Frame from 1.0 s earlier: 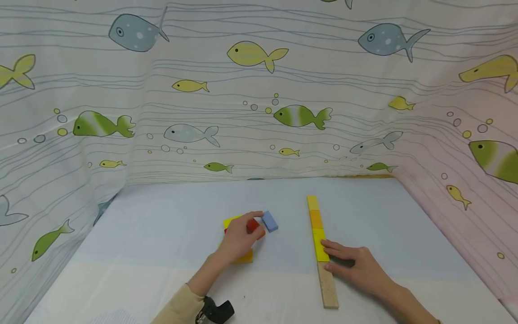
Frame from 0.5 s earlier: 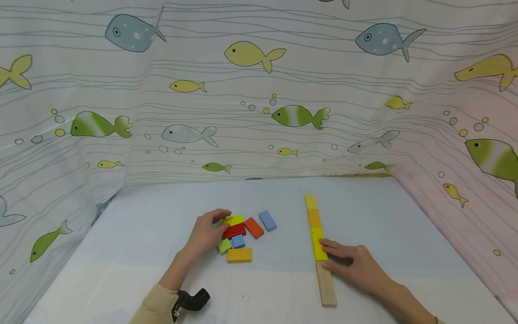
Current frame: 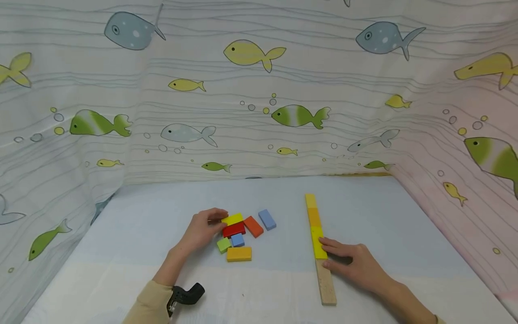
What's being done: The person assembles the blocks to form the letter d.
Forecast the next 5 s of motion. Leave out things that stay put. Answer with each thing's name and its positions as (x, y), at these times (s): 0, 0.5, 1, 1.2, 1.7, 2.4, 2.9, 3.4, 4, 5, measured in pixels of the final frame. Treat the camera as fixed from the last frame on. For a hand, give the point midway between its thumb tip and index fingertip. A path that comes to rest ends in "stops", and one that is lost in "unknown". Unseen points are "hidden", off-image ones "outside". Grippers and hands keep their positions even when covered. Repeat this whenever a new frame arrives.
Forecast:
yellow rectangular block: (232, 220) (229, 220) (228, 220) (228, 219) (229, 214) (241, 216) (257, 222) (268, 231) (285, 229) (297, 229)
left hand: (222, 221) (218, 221) (217, 222) (216, 220) (217, 217) (231, 220) (245, 227) (256, 236) (276, 232) (288, 232)

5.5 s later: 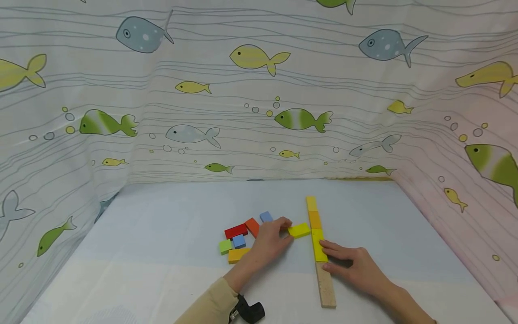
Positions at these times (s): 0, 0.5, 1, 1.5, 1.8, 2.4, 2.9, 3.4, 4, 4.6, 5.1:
left hand: (289, 232) (289, 231) (289, 232) (290, 232) (289, 232) (282, 228) (269, 218) (265, 219) (266, 221) stops

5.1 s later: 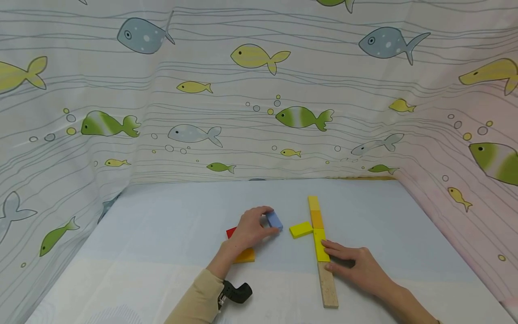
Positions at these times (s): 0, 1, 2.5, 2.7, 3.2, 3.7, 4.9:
long light blue block: (274, 221) (281, 236) (283, 240) stops
left hand: (271, 222) (279, 237) (281, 240) (281, 239) (281, 242) (281, 242) (261, 233)

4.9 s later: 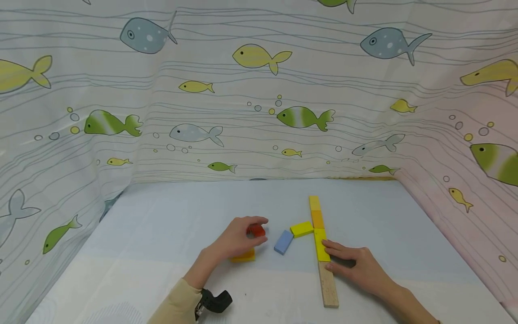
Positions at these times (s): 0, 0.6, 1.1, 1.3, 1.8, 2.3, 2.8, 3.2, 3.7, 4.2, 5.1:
dark red block: (238, 230) (238, 230) (240, 229) (240, 229) (238, 228) (238, 228) (237, 225) (245, 225) (257, 240) (270, 257) (272, 262)
left hand: (262, 233) (233, 227) (234, 229) (234, 230) (233, 229) (233, 228) (233, 226) (241, 227) (253, 241) (266, 258) (270, 266)

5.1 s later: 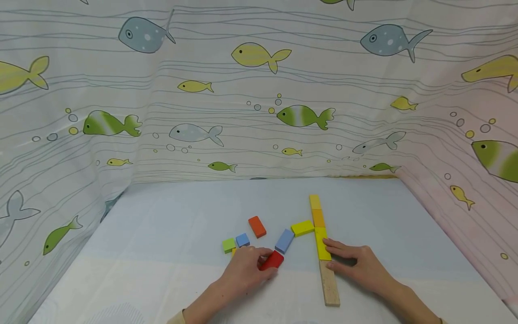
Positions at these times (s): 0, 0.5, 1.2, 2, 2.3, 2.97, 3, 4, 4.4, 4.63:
left hand: (271, 266) (269, 269) (272, 268) (274, 266) (274, 266) (274, 266) (274, 266) (268, 253) (257, 231) (255, 226)

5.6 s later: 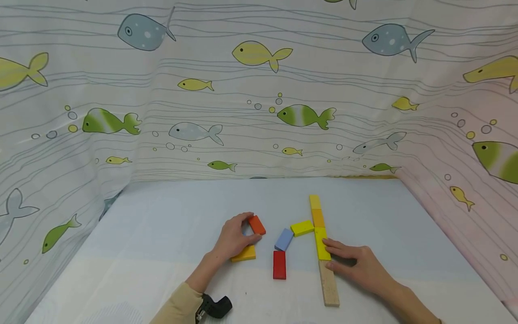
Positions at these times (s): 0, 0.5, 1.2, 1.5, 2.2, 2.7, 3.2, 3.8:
orange-red block: (257, 226) (261, 228) (274, 259) (278, 270) (283, 295) stops
left hand: (252, 227) (257, 230) (272, 263) (276, 275) (286, 301) (284, 304) (282, 300) (283, 297)

